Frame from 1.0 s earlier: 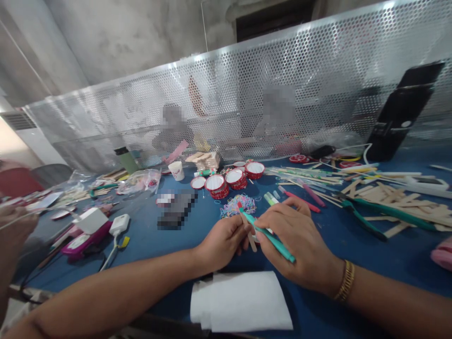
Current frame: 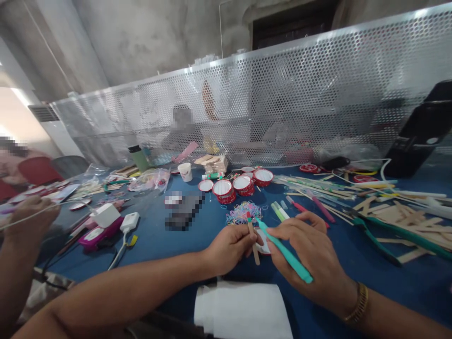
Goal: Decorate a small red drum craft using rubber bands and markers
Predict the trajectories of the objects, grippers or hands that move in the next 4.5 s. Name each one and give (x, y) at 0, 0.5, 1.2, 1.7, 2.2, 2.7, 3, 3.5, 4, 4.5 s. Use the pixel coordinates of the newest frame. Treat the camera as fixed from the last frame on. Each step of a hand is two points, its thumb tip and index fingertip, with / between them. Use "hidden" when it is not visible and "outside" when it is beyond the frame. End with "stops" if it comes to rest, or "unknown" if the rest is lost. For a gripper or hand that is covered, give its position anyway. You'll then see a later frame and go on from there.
right hand: (273, 243)/(268, 238) (274, 238)/(266, 232) (274, 244)/(263, 238) (275, 244)/(259, 235) (274, 244)/(261, 235) (272, 243)/(271, 245) (272, 242)/(270, 244) stops

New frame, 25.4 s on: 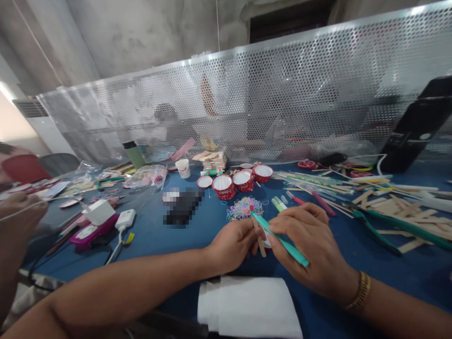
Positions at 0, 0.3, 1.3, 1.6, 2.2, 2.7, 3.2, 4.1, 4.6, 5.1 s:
teal marker: (280, 239) (283, 240) (289, 228) (287, 224) (302, 216) (303, 218) stops
wooden craft stick with colored tip: (258, 234) (258, 234) (259, 232) (257, 224) (271, 209) stops
left hand: (265, 226)/(262, 245) (265, 226)/(260, 245) (265, 227)/(264, 242) (265, 222)/(261, 238) (237, 229)/(235, 217) (196, 203)/(192, 189) (196, 203)/(191, 184) (236, 253)/(241, 236) (195, 205)/(190, 191) (197, 202)/(190, 186)
right hand: (273, 235)/(273, 236) (276, 234)/(275, 236) (275, 230)/(269, 222) (268, 228)/(271, 218) (279, 216)/(286, 207) (280, 219)/(286, 211) stops

